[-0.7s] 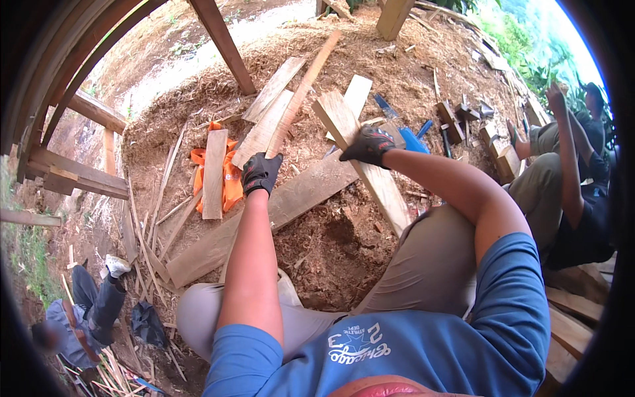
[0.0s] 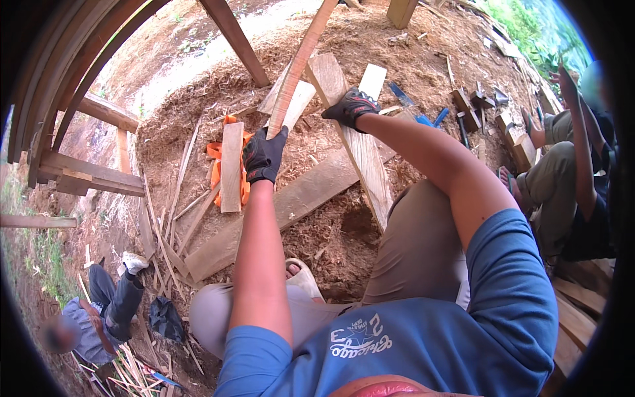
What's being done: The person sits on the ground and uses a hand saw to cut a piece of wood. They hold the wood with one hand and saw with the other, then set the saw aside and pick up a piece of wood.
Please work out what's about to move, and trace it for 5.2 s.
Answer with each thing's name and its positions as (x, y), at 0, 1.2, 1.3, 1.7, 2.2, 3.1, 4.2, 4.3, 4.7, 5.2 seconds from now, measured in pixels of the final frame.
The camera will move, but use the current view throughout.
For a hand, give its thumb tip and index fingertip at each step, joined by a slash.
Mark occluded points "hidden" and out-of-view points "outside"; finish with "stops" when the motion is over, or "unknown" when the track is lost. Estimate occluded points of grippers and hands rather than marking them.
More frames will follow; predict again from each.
long thin wooden strip: (291, 84) (351, 156) (351, 157) (364, 151) (347, 163) (362, 174) (362, 157) (368, 156) (376, 155) (384, 158)
wide wood-grain plank: (357, 139) (359, 169) stops
left hand: (285, 128)/(271, 132) (287, 203)/(274, 195) (286, 205)/(273, 197) (324, 175)/(312, 156) (284, 211)/(276, 184) (306, 208)/(305, 184) (311, 189)/(304, 177) (316, 185)/(309, 173) (339, 170)/(331, 154) (341, 176)/(335, 156)
right hand: (326, 117)/(348, 104) (453, 192)/(458, 182) (453, 192)/(458, 182) (450, 179)/(444, 169) (428, 157)/(426, 155) (355, 207)/(374, 199) (382, 208)/(397, 207) (399, 220)/(411, 222) (429, 211)/(437, 214) (452, 181)/(452, 175)

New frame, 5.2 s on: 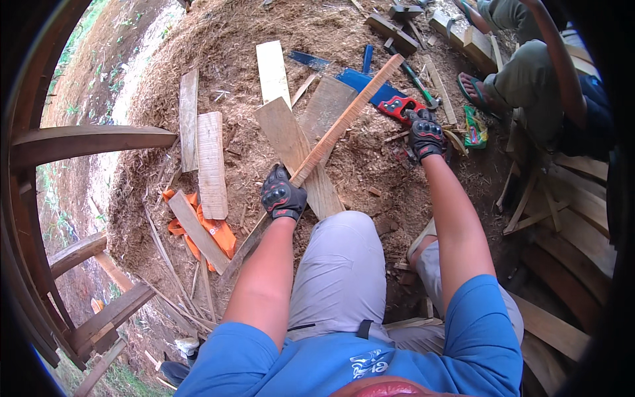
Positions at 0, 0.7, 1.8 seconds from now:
long thin wooden strip: (329, 140) (313, 137) (301, 135)
blue hand saw with red handle: (377, 91) hidden (495, 271)
left hand: (297, 186)/(281, 168) (294, 181)/(283, 170) (283, 171)/(273, 161)
right hand: (415, 122)/(411, 113) (460, 142)/(473, 142) (500, 259)/(501, 236)

